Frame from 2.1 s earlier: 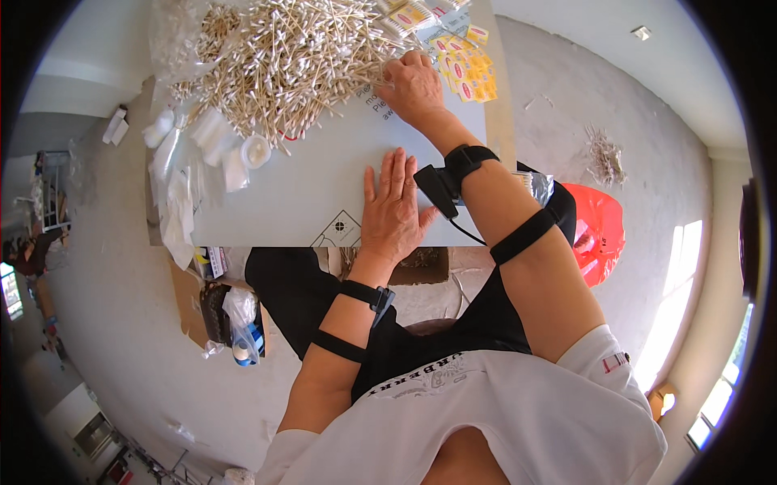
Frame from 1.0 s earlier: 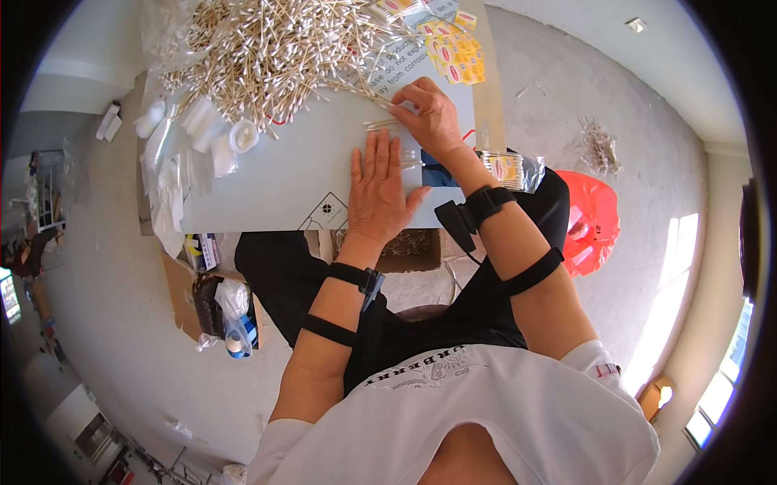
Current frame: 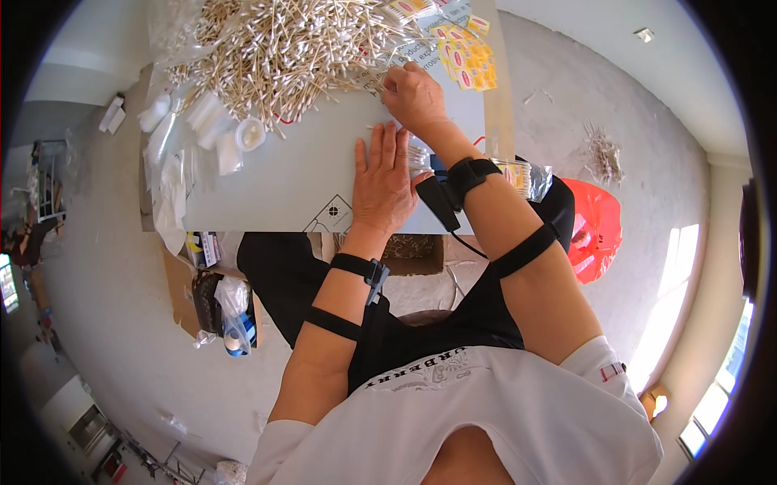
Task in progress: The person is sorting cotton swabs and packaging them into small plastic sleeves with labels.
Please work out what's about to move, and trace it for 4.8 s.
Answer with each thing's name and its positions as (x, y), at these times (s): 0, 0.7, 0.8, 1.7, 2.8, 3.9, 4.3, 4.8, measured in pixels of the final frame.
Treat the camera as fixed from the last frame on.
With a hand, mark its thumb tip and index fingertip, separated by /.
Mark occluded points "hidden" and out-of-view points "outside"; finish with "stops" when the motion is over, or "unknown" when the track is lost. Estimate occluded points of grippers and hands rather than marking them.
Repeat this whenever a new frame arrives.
single cotton swab: hidden (419, 130) (413, 132) (402, 129) (401, 138) hidden hidden hidden
right hand: (383, 90)/(391, 85) (431, 139)/(424, 126) (438, 140)/(430, 128) (438, 134)/(433, 114) (420, 146)/(426, 143) (449, 192)/(446, 188) (421, 231)/(422, 226) (440, 192)/(442, 188)

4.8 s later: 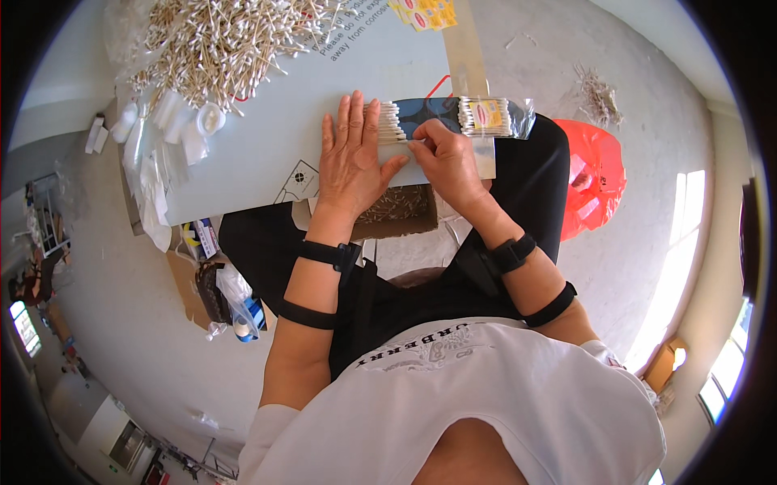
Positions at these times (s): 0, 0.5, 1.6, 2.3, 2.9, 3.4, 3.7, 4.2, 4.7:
row of cotton swabs: (384, 121) (380, 121) (394, 119) (440, 117) (443, 115) (439, 117) (438, 118) (445, 116) (449, 116)
clear plastic sleeve with yellow label: (497, 116) (497, 116) (497, 116) (474, 116) stops
left hand: (399, 155)/(376, 101) (345, 106)/(327, 81) (404, 146)/(383, 94) (445, 139)/(431, 91) (434, 115)/(424, 72) (432, 91)/(433, 89) (427, 94)/(431, 95) (434, 94)/(425, 66) (438, 87)/(428, 64)
right hand: (415, 142)/(417, 137) (406, 101)/(404, 80) (410, 121)/(410, 108) (480, 109)/(481, 82) (498, 99)/(506, 78) (489, 98)/(483, 93) (489, 98)/(481, 95) stops

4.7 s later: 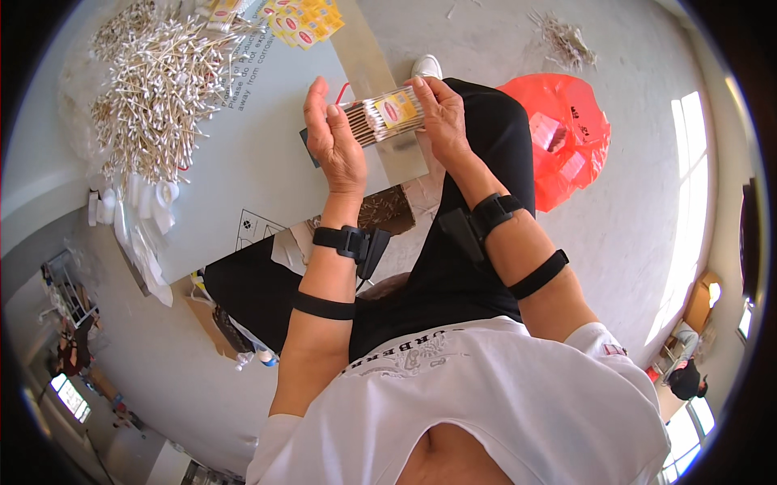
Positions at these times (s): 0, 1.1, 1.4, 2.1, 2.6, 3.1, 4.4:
row of cotton swabs: (361, 124) (391, 114) stops
left hand: (334, 102)/(326, 78) (369, 116)/(363, 109) (373, 131)/(372, 127) (375, 135)/(373, 130) (366, 129)/(363, 125) (359, 129)/(358, 127) (359, 132)/(358, 111)
right hand: (414, 78)/(403, 87) (412, 79)/(401, 92) (411, 78)/(400, 91) (409, 78)/(402, 92) (408, 79)/(399, 91) (405, 79)/(405, 87) (392, 157)/(380, 137)

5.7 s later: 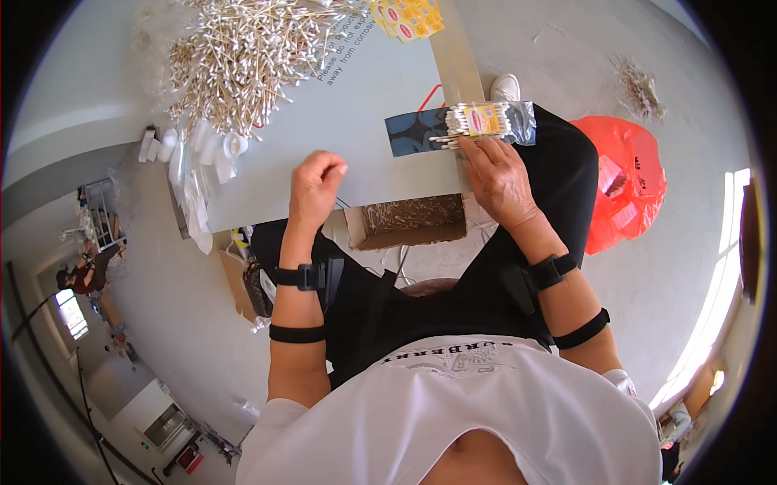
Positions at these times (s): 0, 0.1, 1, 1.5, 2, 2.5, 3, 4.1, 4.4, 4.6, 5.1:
single cotton swab: hidden hidden (435, 142) (464, 138) hidden hidden hidden hidden hidden hidden hidden
single cotton swab: hidden hidden hidden hidden hidden hidden hidden (345, 106) (349, 108) (352, 110) (381, 137)
left hand: (342, 165)/(338, 164) (310, 128)/(304, 133) (408, 146)/(405, 148) (442, 140)/(443, 132) (455, 120)/(436, 88) (298, 115)/(280, 101) (305, 119)/(281, 100) (332, 111)/(319, 89) (313, 107)/(311, 84) (330, 119)/(333, 106) (331, 81)/(323, 82)
right hand: (472, 164)/(464, 139) (473, 164)/(465, 140) (470, 164)/(461, 139) (502, 102)/(507, 93) (497, 92)/(488, 101) (497, 103)/(504, 91) (307, 82)/(307, 77) (348, 113)/(356, 100) (333, 97)/(333, 90) (360, 109)/(360, 105) (360, 93)/(369, 84)

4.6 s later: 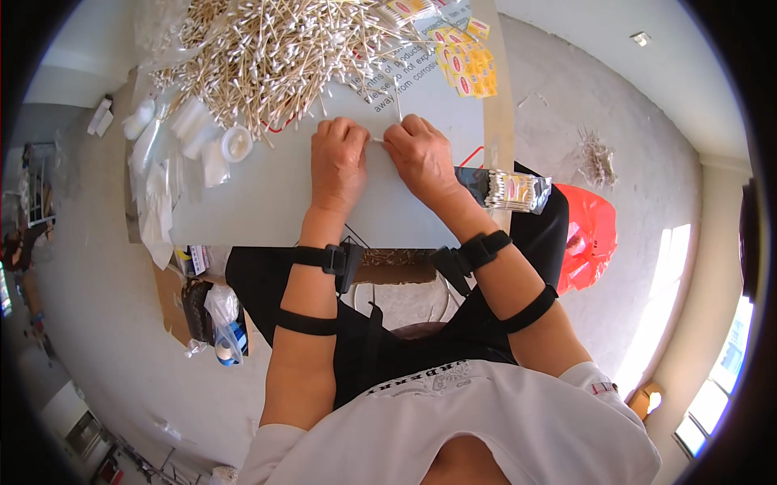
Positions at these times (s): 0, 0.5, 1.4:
single cotton swab: (375, 141) (399, 177) (399, 177)
single cotton swab: (397, 99) (397, 99) (401, 146)
left hand: (355, 143)/(366, 131) (365, 103)/(357, 101) (364, 159)/(365, 156)
right hand: (389, 143)/(393, 139) (398, 127)/(410, 121) (414, 142)/(416, 140)

